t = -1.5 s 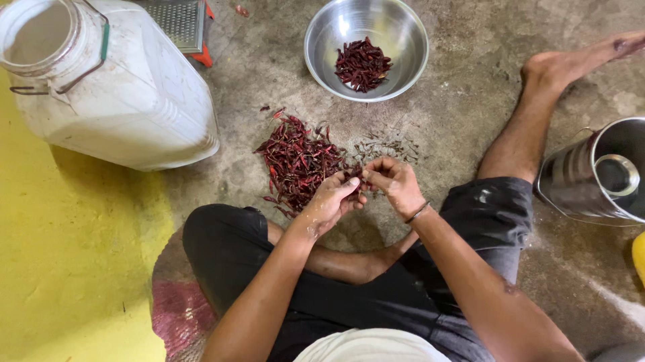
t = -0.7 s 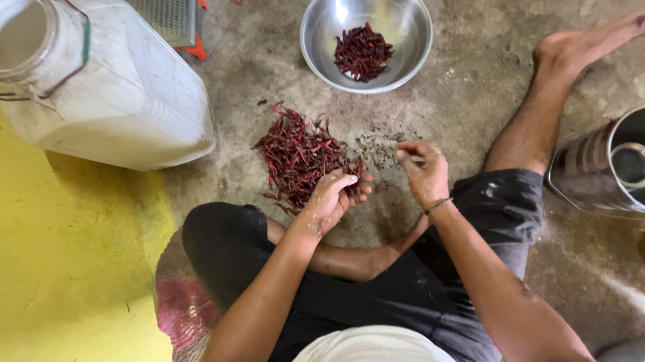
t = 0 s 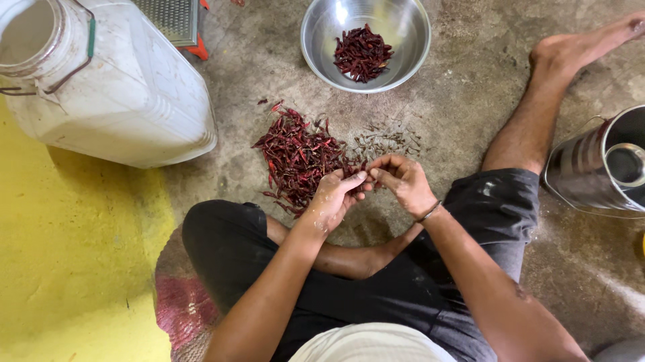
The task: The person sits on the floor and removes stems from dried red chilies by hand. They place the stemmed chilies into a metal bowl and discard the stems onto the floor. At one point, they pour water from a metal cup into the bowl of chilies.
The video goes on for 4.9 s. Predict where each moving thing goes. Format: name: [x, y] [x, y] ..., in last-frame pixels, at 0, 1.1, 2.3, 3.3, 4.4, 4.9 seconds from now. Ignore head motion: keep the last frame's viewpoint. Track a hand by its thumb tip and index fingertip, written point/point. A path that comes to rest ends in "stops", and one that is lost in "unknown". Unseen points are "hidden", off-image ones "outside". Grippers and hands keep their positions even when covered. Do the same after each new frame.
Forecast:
left hand: [362, 175]/[366, 174] [359, 176]/[359, 172] [354, 172]/[357, 167] [357, 175]/[358, 161] [362, 186]/[367, 163] [361, 175]/[360, 172]
right hand: [374, 172]/[372, 168] [385, 159]/[389, 146] [369, 178]/[365, 167] [365, 154]/[360, 150] [364, 173]/[360, 178] [364, 168]/[367, 170]

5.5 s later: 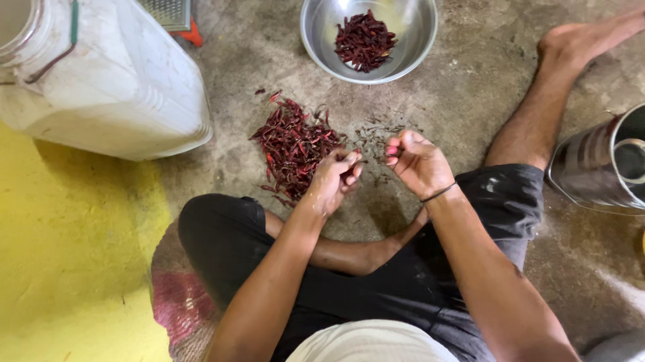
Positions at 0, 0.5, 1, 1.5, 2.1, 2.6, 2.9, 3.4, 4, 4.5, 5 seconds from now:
left hand: [354, 158]/[354, 155] [357, 156]/[359, 156] [364, 156]/[365, 160] [366, 160]/[367, 163] [362, 153]/[363, 158] [353, 160]/[357, 160] [367, 163]/[365, 164] [364, 163]/[367, 166] [353, 158]/[364, 154] [337, 138]/[352, 136] [344, 145]/[350, 139]
right hand: [401, 137]/[396, 141] [368, 159]/[365, 158] [372, 159]/[371, 157] [374, 159]/[371, 157] [380, 159]/[373, 157] [385, 150]/[381, 149] [379, 152]/[376, 150] [371, 160]/[371, 160] [396, 147]/[397, 127] [383, 152]/[383, 146] [357, 168]/[362, 159]

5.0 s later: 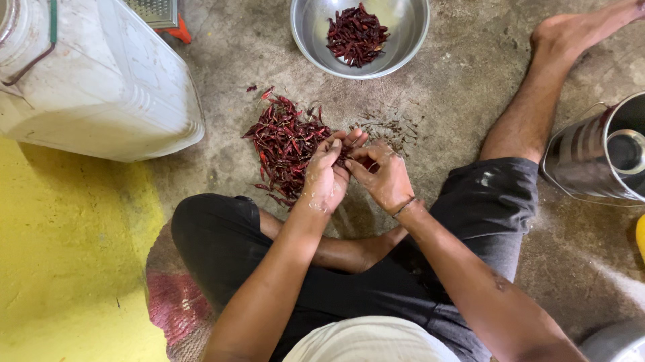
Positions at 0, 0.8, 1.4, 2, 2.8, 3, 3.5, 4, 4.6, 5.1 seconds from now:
handful of dried red chilies: [344, 155] [344, 164] [345, 165] [339, 159] [341, 160] [344, 162] [342, 167] [338, 165] [338, 162] [340, 175]
left hand: [338, 142]/[343, 135] [349, 152]/[352, 151] [345, 153]/[347, 155] [329, 147]/[336, 142] [336, 147]/[341, 143] [338, 147]/[347, 148] [356, 167]/[356, 167] [350, 165]/[351, 166] [350, 160]/[352, 158] [355, 169]/[357, 172]
right hand: [350, 165]/[355, 156] [362, 159]/[361, 158] [383, 152]/[378, 148] [346, 178]/[351, 169] [353, 163]/[350, 155] [357, 161]/[356, 154] [368, 163]/[364, 164] [362, 162]/[362, 164] [359, 158]/[359, 156] [368, 169]/[362, 168]

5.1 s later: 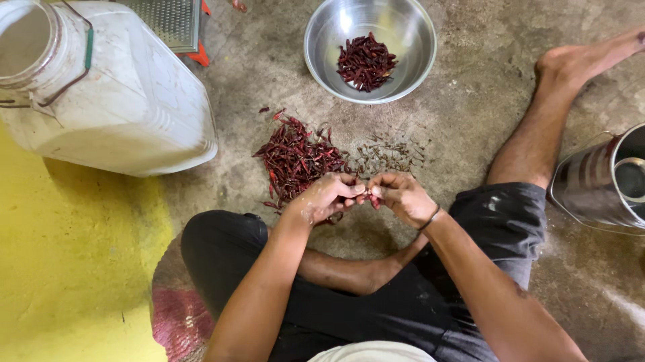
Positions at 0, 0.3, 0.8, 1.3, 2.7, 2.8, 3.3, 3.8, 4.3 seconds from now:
handful of dried red chilies: [348, 195] [348, 201] [346, 189] [361, 200] [355, 196] [355, 199] [314, 190] [306, 192] [309, 196]
left hand: [362, 189]/[365, 192] [356, 192]/[360, 194] [362, 184]/[364, 185] [367, 187]/[369, 187] [364, 184]/[368, 186] [367, 190]/[367, 197] [320, 178]/[329, 176] [302, 177]/[310, 182] [309, 177]/[314, 185]
right hand: [375, 190]/[369, 189] [375, 192]/[370, 193] [369, 178]/[367, 180] [404, 158]/[405, 145] [373, 190]/[374, 184] [379, 195]/[375, 189] [427, 145]/[423, 141] [359, 181]/[358, 167] [348, 177]/[346, 174]

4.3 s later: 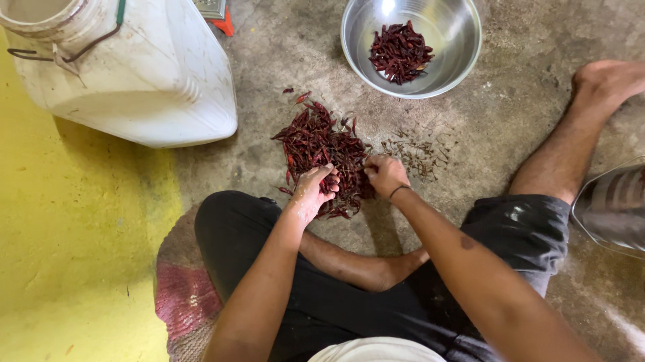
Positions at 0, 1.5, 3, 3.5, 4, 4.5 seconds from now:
handful of dried red chilies: [326, 184] [354, 194] [357, 205] [331, 181] [342, 190] [349, 187]
left hand: [328, 165]/[333, 173] [370, 191]/[371, 189] [373, 205]/[369, 211] [330, 167]/[337, 170] [351, 178]/[356, 177] [362, 180]/[363, 180]
right hand: [366, 169]/[364, 165] [379, 179]/[375, 181] [412, 170]/[410, 174] [382, 199]/[388, 196] [372, 186]/[372, 184] [391, 174]/[391, 174]

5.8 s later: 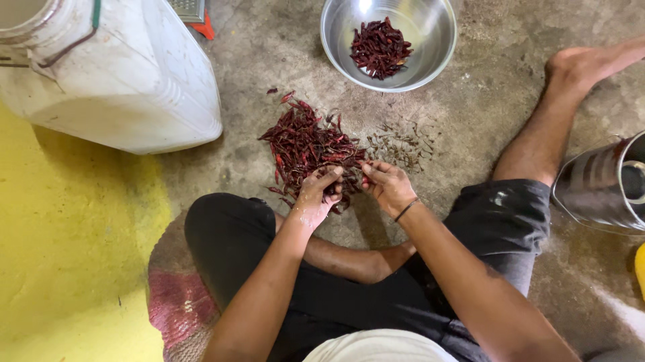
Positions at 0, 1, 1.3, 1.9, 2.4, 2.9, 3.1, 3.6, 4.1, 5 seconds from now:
handful of dried red chilies: [331, 186] [336, 184] [335, 183] [335, 183] [332, 183] [327, 186] [329, 183] [334, 185] [359, 176] [390, 33]
left hand: [337, 172]/[335, 172] [350, 176]/[350, 175] [348, 176]/[347, 177] [347, 174]/[347, 177] [345, 179]/[345, 180] [337, 172]/[336, 175] [342, 173]/[342, 174] [348, 177]/[347, 177] [371, 168]/[370, 162] outside/[361, 22]
right hand: [369, 168]/[364, 167] [360, 171]/[358, 167] [361, 170]/[358, 169] [361, 169]/[356, 168] [360, 174]/[354, 173] [375, 162]/[371, 163] [367, 168]/[360, 165] [354, 180]/[353, 177] [394, 156]/[392, 154] [448, 89]/[447, 81]

